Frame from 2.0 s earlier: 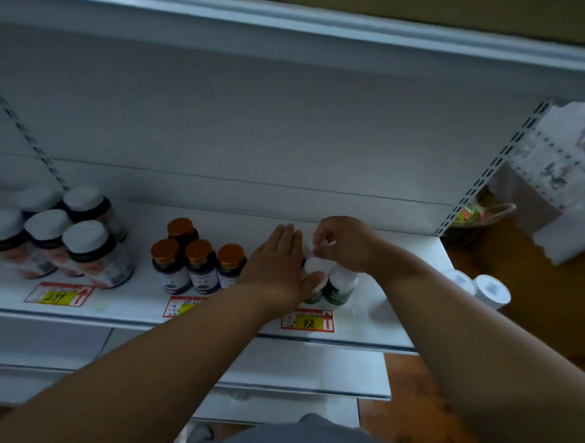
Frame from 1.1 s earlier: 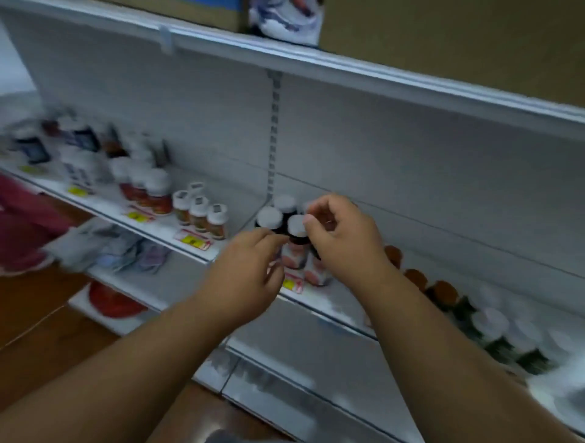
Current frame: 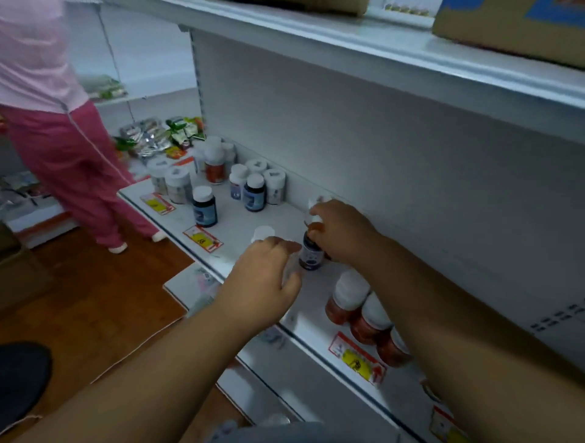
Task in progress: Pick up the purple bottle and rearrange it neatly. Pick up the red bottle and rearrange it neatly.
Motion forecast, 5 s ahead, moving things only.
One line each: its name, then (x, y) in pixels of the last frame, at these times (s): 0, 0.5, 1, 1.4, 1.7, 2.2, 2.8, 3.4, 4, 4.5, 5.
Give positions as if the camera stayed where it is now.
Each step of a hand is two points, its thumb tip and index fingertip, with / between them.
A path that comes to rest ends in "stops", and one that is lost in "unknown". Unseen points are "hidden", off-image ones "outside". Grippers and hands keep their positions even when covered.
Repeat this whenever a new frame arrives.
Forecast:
purple bottle with copper cap: (313, 248) (350, 217) outside hidden hidden hidden outside outside outside hidden hidden
left hand: (297, 272)/(297, 247) (348, 240)/(359, 210) outside unknown
right hand: (315, 227)/(312, 214) (369, 185)/(373, 184) outside unknown

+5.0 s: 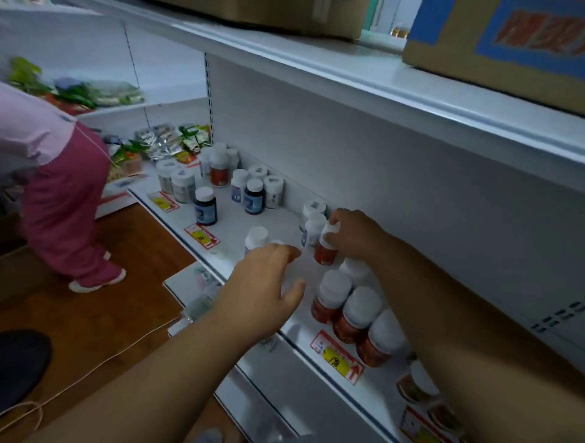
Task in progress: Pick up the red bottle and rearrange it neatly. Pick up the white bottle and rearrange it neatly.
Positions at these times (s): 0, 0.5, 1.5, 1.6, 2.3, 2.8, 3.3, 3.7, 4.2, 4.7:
red bottle with white cap: (327, 244) (319, 206) (409, 275) (390, 279) (342, 261) stops
white bottle with blue-purple label: (313, 230) (313, 230) (313, 230) (313, 230) (313, 230) (304, 233) (291, 276) (286, 275) stops
white bottle with gold-trimmed label: hidden hidden (337, 230) (337, 230) (337, 230) (337, 230) (337, 230) (337, 230) (327, 235) (298, 205)
left hand: (304, 279)/(298, 250) (312, 227)/(317, 197) (367, 316)/(388, 253) (360, 320)/(382, 257) (340, 260)/(346, 227) (271, 252)/(287, 225) (274, 265)/(296, 238) (272, 261)/(290, 238) (275, 239)/(291, 216) (283, 219)/(292, 194)
right hand: (327, 233)/(331, 219) (343, 180)/(355, 188) (414, 271)/(431, 242) (389, 279)/(405, 256) (358, 234)/(360, 231) (305, 217)/(316, 205) (282, 272)/(296, 252) (276, 267)/(292, 252) (324, 225)/(335, 218) (300, 184)/(305, 184)

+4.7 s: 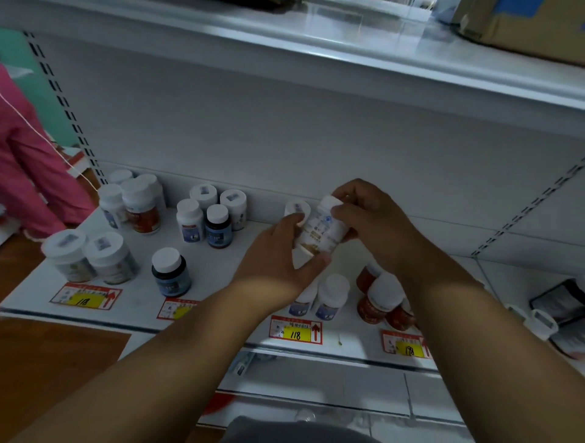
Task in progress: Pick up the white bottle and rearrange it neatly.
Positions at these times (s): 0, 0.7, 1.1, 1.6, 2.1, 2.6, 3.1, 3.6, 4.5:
white bottle with gold-trimmed label: (323, 227) (314, 270) (179, 263) (84, 206) (90, 221) stops
white bottle with gold-trimmed label: (296, 213) (296, 213) (296, 213) (296, 213) (296, 213) (281, 216) (299, 224) (229, 207) (140, 225)
left hand: (329, 254)/(309, 217) (335, 307)/(319, 278) (190, 295)/(174, 262) (80, 275)/(92, 241) (81, 286)/(92, 237) (151, 235)/(161, 209) (231, 244)/(236, 225) (212, 230)/(212, 211) (107, 268)/(104, 208)
right hand: (331, 206)/(331, 202) (326, 245)/(325, 246) (173, 241)/(178, 231) (72, 202)/(62, 174) (72, 213)/(72, 196) (239, 191)/(250, 184) (288, 219)/(296, 212) (209, 166)/(222, 181) (103, 223)/(114, 223)

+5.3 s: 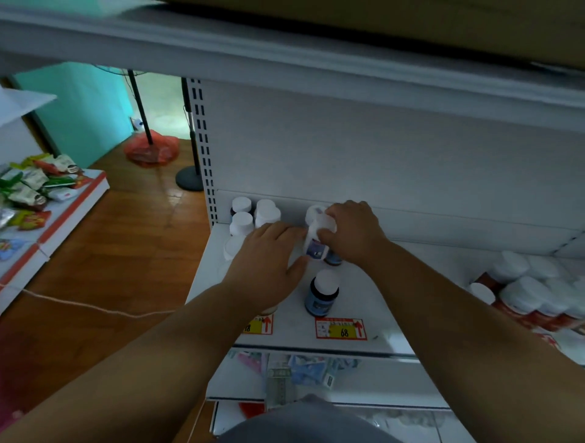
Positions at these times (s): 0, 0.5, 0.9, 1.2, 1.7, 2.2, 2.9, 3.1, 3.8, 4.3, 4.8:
white bottle with blue-purple label: (319, 237) (431, 256) (479, 255) (460, 271) hidden hidden (429, 265) (429, 265) (429, 265) hidden hidden
dark bottle with blue label and white cap: (334, 258) (334, 258) (334, 258) (334, 258) (334, 258) (338, 248) (343, 294) stops
white bottle with gray-trimmed label: (345, 223) (345, 223) (345, 223) (345, 223) (345, 223) (345, 223) (345, 223) (345, 223) (356, 230) (483, 275) outside
left hand: (307, 255)/(302, 229) (433, 277)/(419, 247) (444, 280)/(421, 247) (423, 312)/(427, 294) (422, 310)/(420, 289) (343, 301)/(339, 263) (327, 296)/(330, 274) (342, 297)/(332, 262) (371, 248)/(348, 213) (508, 315)/(485, 284) outside
right hand: (316, 231)/(327, 217) (436, 227)/(434, 223) (457, 231)/(451, 216) (422, 261)/(411, 242) (407, 258)/(396, 246) (340, 230)/(343, 228) (344, 286)/(342, 268) (349, 249)/(347, 234) (367, 204)/(368, 210) (522, 244)/(516, 247) outside

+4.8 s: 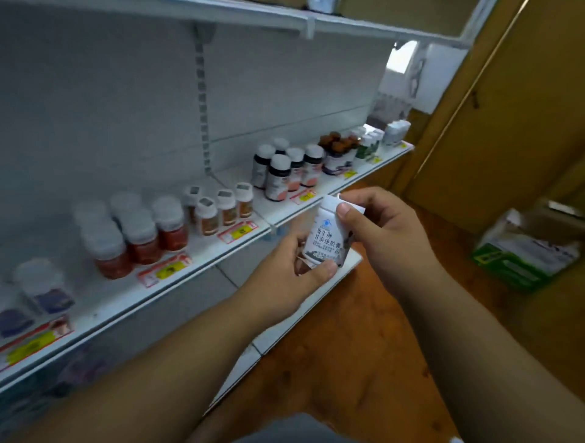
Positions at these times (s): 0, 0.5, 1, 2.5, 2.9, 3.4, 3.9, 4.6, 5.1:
white bottle with gray-trimmed label: (330, 234) (415, 192) (457, 161) (377, 125) stops
left hand: (337, 264)/(320, 237) (431, 192)/(417, 193) (469, 169)/(461, 159) (402, 132)/(393, 127) (404, 130)/(397, 122) (390, 158)/(381, 153) (304, 218)/(290, 214) outside outside
right hand: (339, 205)/(338, 203) (432, 169)/(431, 168) (474, 140)/(472, 142) (383, 122)/(375, 120) (385, 112)/(376, 109) (383, 137)/(374, 134) (307, 188)/(296, 185) outside outside

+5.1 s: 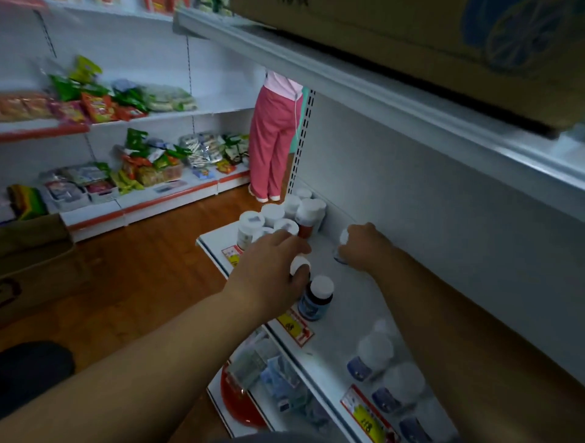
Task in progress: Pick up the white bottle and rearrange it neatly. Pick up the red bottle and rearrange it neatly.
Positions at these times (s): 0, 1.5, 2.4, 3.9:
white bottle with gray-trimmed label: (344, 247) (473, 412) hidden hidden
left hand: (307, 263)/(308, 246) (457, 442)/(465, 434) unknown
right hand: (343, 245)/(348, 249) (536, 421)/(534, 434) unknown

